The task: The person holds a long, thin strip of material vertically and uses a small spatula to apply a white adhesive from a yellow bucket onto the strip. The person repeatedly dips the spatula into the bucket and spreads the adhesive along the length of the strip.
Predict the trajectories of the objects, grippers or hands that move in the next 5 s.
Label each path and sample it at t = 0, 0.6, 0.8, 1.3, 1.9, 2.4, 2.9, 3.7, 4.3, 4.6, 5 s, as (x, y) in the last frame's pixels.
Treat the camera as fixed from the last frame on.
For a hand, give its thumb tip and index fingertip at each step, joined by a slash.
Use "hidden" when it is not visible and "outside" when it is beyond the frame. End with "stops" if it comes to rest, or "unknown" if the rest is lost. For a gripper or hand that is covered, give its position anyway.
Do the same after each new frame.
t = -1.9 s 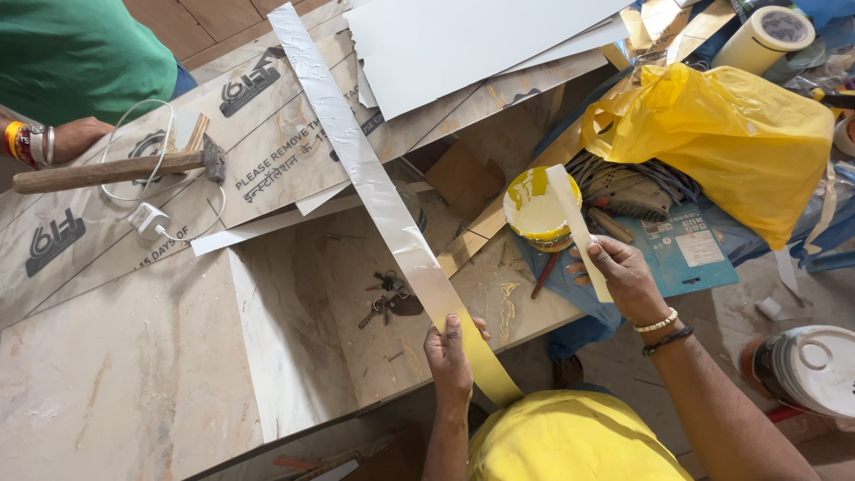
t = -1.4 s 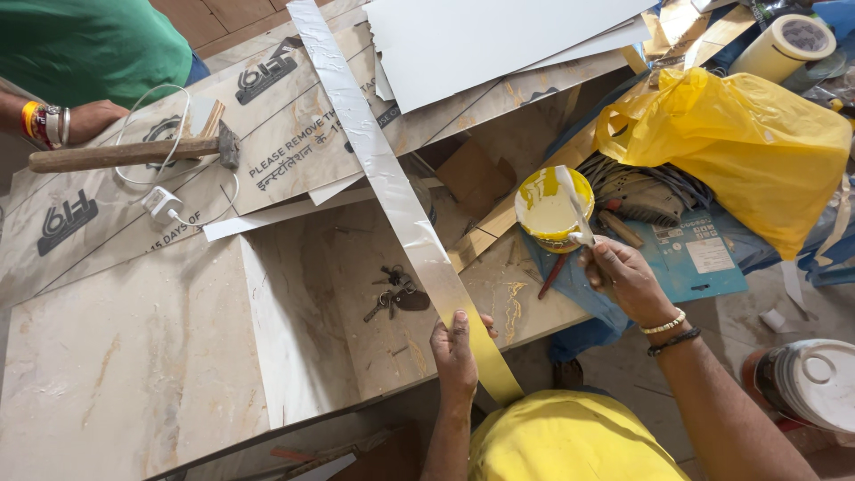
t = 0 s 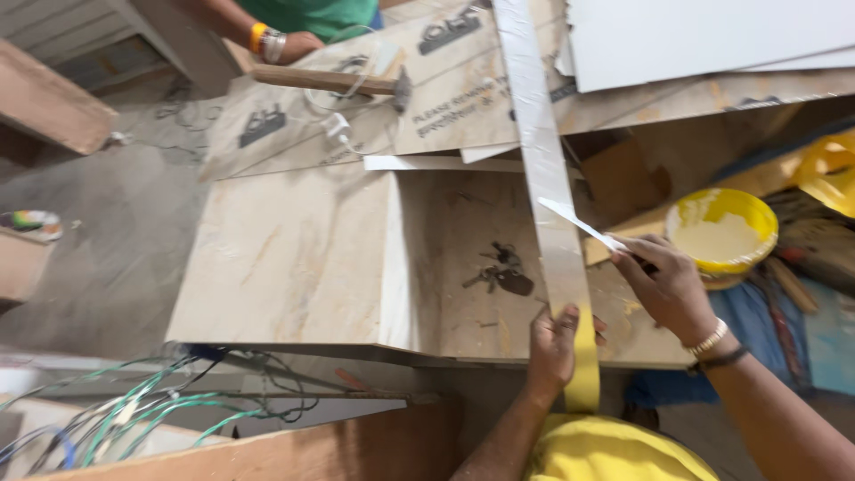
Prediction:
long gold edge-banding strip: (549, 188) (546, 199) (541, 194) (549, 192) (545, 182) (552, 201) (540, 184) (540, 185) (512, 162) (521, 162) (546, 191)
small white spatula: (594, 234) (608, 274) (616, 274) (619, 276) (619, 219) (581, 188) (583, 262) (554, 223) (543, 245) (599, 296) (583, 308)
left hand: (571, 304)/(586, 312) (565, 303)/(579, 305) (561, 299)/(575, 308) (565, 295)/(583, 309) (567, 290)/(591, 309) (573, 290)/(596, 310) (591, 306)/(583, 295) (598, 309)/(589, 304) (570, 313)/(572, 285) (535, 296)/(553, 271) (536, 282)/(574, 271)
right hand: (615, 257)/(615, 242) (644, 298)/(640, 274) (653, 292)/(651, 283) (645, 284)/(652, 293) (659, 250)/(661, 242) (617, 202)/(608, 187) (608, 289)/(610, 277) (591, 238)/(585, 221) (590, 282)/(579, 269) (635, 326)/(611, 311) (618, 336)/(597, 319)

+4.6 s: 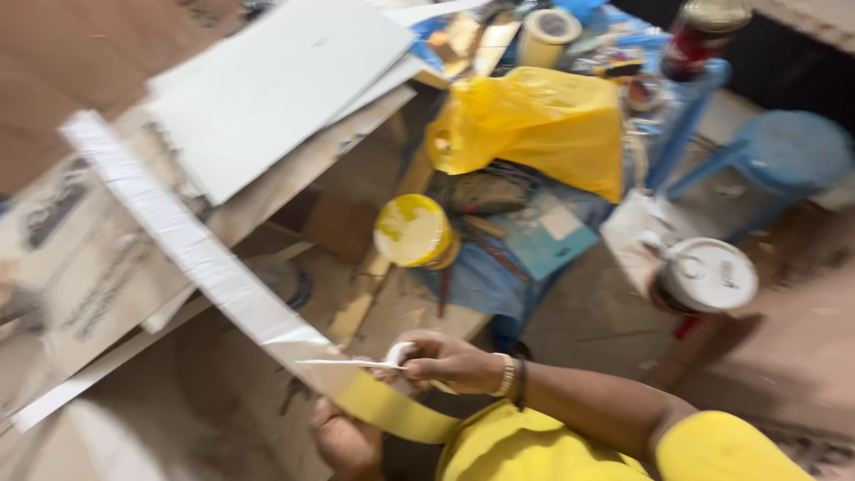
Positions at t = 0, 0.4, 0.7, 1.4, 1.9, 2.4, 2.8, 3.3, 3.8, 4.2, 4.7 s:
long gold edge-banding strip: (232, 289) (270, 302) (279, 297) (282, 298) (302, 332) (304, 329) (307, 330) (315, 323) (309, 334) stops
small white spatula: (366, 363) (368, 377) (364, 367) (373, 299) (341, 282) (300, 260) (289, 299) (396, 360) (293, 292) (334, 352) (349, 305)
left hand: (335, 389)/(340, 350) (321, 384)/(348, 344) (323, 395)/(363, 347) (428, 392)/(420, 386) (421, 407)/(422, 398) (426, 408)/(428, 404) (429, 411)/(428, 405) (425, 408)/(429, 402) (424, 411)/(428, 410) (416, 412)/(416, 403) (417, 409)/(415, 399)
right hand: (405, 367)/(386, 364) (406, 378)/(387, 373) (401, 372)/(387, 369) (406, 306)/(397, 306) (383, 285)/(373, 283) (336, 260)/(331, 256) (322, 292)/(314, 284) (425, 366)/(418, 356) (327, 291)/(318, 284) (377, 358)/(365, 346) (387, 316)/(378, 302)

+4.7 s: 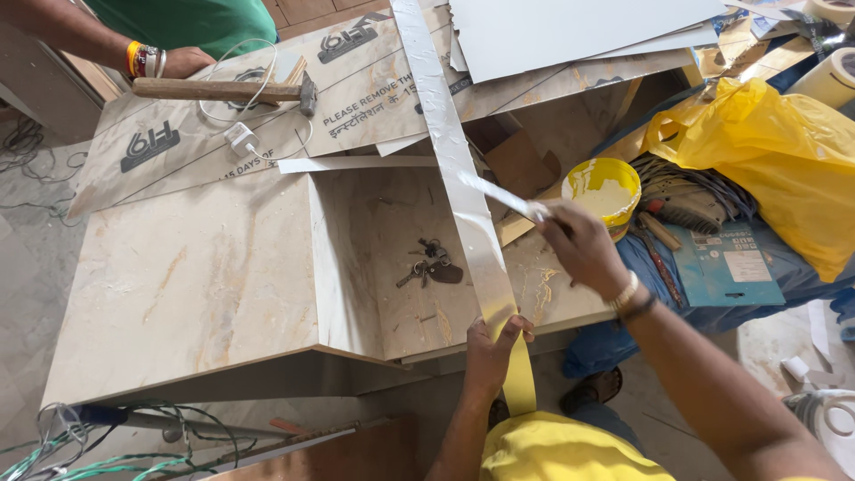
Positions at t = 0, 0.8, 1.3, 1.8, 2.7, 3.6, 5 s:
long gold edge-banding strip: (468, 206) (468, 209) (477, 211) (478, 211) (454, 197) (468, 197) (443, 203)
small white spatula: (514, 203) (521, 284) (507, 197) (499, 261) (483, 198) (532, 314) (446, 235)
left hand: (521, 317)/(519, 313) (515, 317)/(515, 311) (530, 313)/(527, 312) (528, 313)/(524, 309) (505, 330)/(502, 320) (478, 302)/(496, 281) (510, 336)/(503, 330)
right hand: (542, 228)/(538, 214) (543, 303)/(538, 286) (530, 212)/(526, 192) (534, 285)/(525, 268) (513, 230)/(507, 214) (548, 327)/(528, 319) (481, 246)/(474, 231)

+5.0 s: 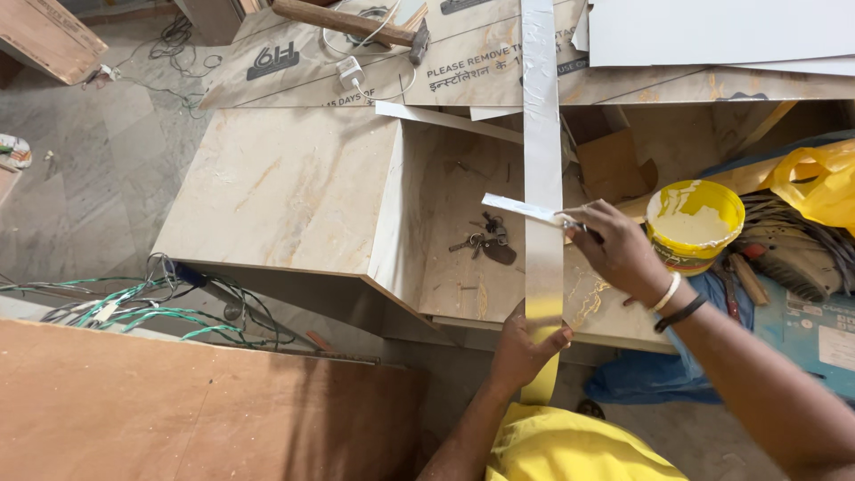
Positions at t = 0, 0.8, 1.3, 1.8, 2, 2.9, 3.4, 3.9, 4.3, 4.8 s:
small white spatula: (538, 214) (565, 181) (552, 253) (564, 149) (536, 172) (549, 259) (567, 154) (530, 193) (582, 288) (549, 199)
left hand: (571, 332)/(564, 325) (574, 328)/(566, 318) (563, 307)/(551, 283) (563, 275)/(551, 262) (559, 267)/(549, 260) (516, 254)/(529, 234) (551, 315)/(539, 297) (557, 315)/(545, 294) (553, 313)/(541, 291) (564, 312)/(547, 291)
right hand: (572, 234)/(568, 218) (593, 205)/(587, 188) (578, 284)/(575, 265) (594, 178)/(589, 161) (567, 189)/(563, 176) (563, 283)/(554, 268) (591, 182)/(585, 172) (560, 219)/(555, 199) (604, 311)/(602, 296) (574, 223)/(570, 206)

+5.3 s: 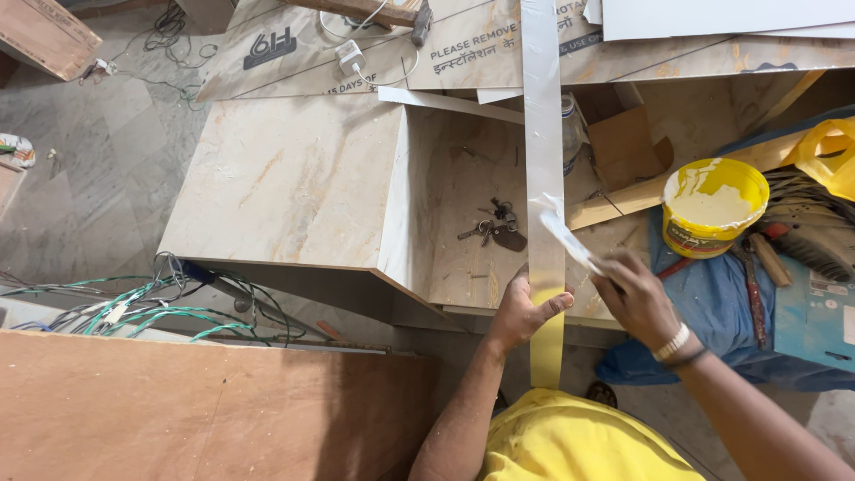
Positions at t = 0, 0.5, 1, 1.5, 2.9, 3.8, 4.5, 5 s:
small white spatula: (578, 251) (587, 149) (548, 224) (569, 290) (568, 245) (705, 187) (697, 196) (750, 205)
left hand: (571, 299)/(561, 278) (543, 284)/(553, 271) (540, 278)/(552, 267) (530, 262)/(540, 245) (567, 320)/(564, 306) (570, 309)/(570, 299) (574, 304)/(575, 294) (571, 301)/(571, 293)
right hand: (596, 279)/(595, 262) (617, 185)/(613, 167) (581, 255)/(575, 235) (587, 319)/(585, 300) (586, 270)/(583, 253) (735, 188)/(731, 188) (711, 199)/(706, 193) (781, 229)/(772, 224)

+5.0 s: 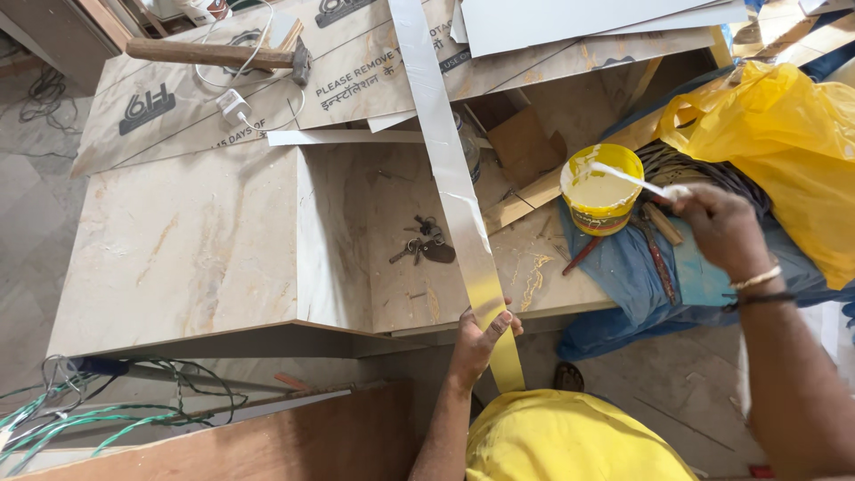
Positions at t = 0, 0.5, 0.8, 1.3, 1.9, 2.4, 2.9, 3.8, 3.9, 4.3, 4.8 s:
long gold edge-banding strip: (453, 183) (454, 187) (458, 190) (462, 200) (456, 189) (455, 192) (454, 196) (455, 203) (456, 200) (450, 195) (458, 203)
small white spatula: (645, 186) (630, 207) (598, 208) (504, 228) (515, 266) (474, 168) (465, 230) (452, 204) (451, 232) (512, 299) (516, 223)
right hand: (675, 203)/(668, 199) (648, 229)/(632, 234) (613, 231)/(596, 236) (533, 245)/(520, 226) (550, 276)/(556, 291) (516, 189)/(510, 182) (499, 254)/(492, 241) (493, 217)/(472, 201) (495, 241)/(474, 224) (538, 322)/(532, 306) (531, 255)/(521, 244)

